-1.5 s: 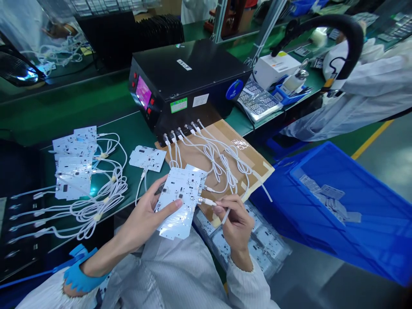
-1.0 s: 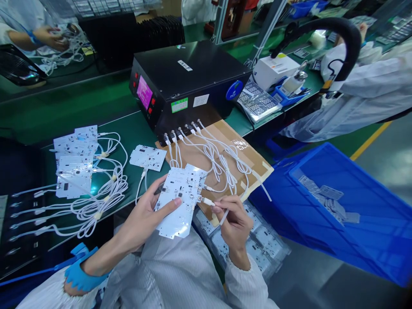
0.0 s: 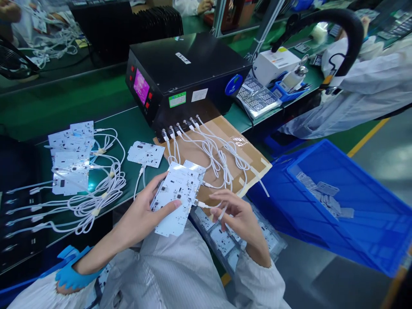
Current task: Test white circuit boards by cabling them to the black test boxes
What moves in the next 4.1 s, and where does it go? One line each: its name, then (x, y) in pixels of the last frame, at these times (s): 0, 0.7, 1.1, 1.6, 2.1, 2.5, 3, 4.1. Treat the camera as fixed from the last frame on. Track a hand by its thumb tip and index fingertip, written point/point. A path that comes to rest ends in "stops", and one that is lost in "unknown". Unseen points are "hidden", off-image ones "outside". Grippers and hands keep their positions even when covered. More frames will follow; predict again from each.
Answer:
white circuit board: (174, 202) (185, 208) (184, 212) (185, 213) (191, 211) (200, 205) (204, 210) (202, 199)
white test cable: (220, 172) (213, 158) (208, 158) (209, 159) (211, 159) (216, 167) (221, 169) (226, 169)
left hand: (182, 196)/(170, 172) (191, 202)/(187, 176) (193, 204)/(189, 179) (194, 204)/(192, 179) (199, 203)/(196, 179) (205, 204)/(201, 179) (202, 175)/(194, 157) (198, 205)/(200, 186)
right hand: (214, 208)/(210, 198) (200, 184)/(195, 183) (192, 195)/(184, 191) (192, 196)/(185, 192) (198, 199)/(191, 188) (222, 216)/(218, 211) (224, 216)/(218, 209) (231, 204)/(228, 196)

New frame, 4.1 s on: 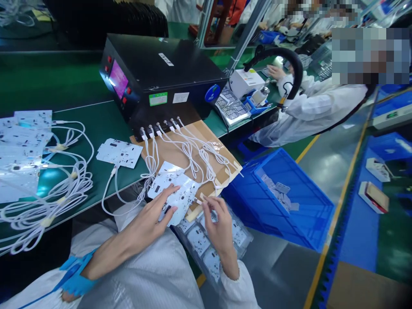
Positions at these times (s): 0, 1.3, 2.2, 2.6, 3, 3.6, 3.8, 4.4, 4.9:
white circuit board: (179, 199) (180, 209) (178, 210) hidden hidden hidden hidden hidden hidden
white circuit board: hidden (188, 177) (180, 179) (180, 182) (178, 179) (180, 185) (181, 185) (180, 184) (186, 186)
white test cable: (203, 170) (206, 160) (202, 160) (202, 160) (202, 161) (202, 161) (202, 160) (191, 148) (191, 148)
left hand: (175, 205)/(178, 186) (188, 185)/(176, 164) (179, 181)/(168, 159) (183, 198)/(171, 162) (177, 189)/(170, 158) (180, 183)/(174, 160) (181, 182)/(175, 159) (181, 180)/(176, 167) (189, 181)/(187, 171)
right hand: (207, 203)/(204, 195) (226, 178)/(224, 177) (207, 176)/(208, 176) unknown

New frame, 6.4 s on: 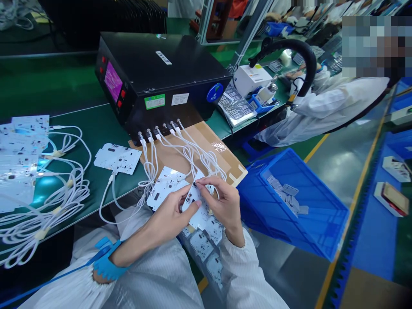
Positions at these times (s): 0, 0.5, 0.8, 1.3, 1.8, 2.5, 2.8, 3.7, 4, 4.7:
white circuit board: (197, 199) (196, 196) (199, 189) (200, 186) (212, 188) (232, 182) (228, 184) stops
white test cable: (209, 161) (209, 161) (209, 162) (208, 163) (207, 145) stops
left hand: (203, 198)/(205, 184) (204, 196)/(204, 180) (205, 189)/(195, 167) (208, 185)/(198, 166) (216, 185)/(205, 167) (144, 143)/(143, 137) (114, 131)/(109, 120) (126, 125)/(115, 111) stops
right hand: (201, 186)/(199, 183) (206, 191)/(207, 178) (223, 203)/(224, 195) (224, 203)/(225, 195) (235, 205)/(238, 201) (241, 186)/(242, 179) (227, 150)/(225, 151) (175, 134)/(178, 137) (175, 133)/(178, 137) (177, 136)/(177, 128)

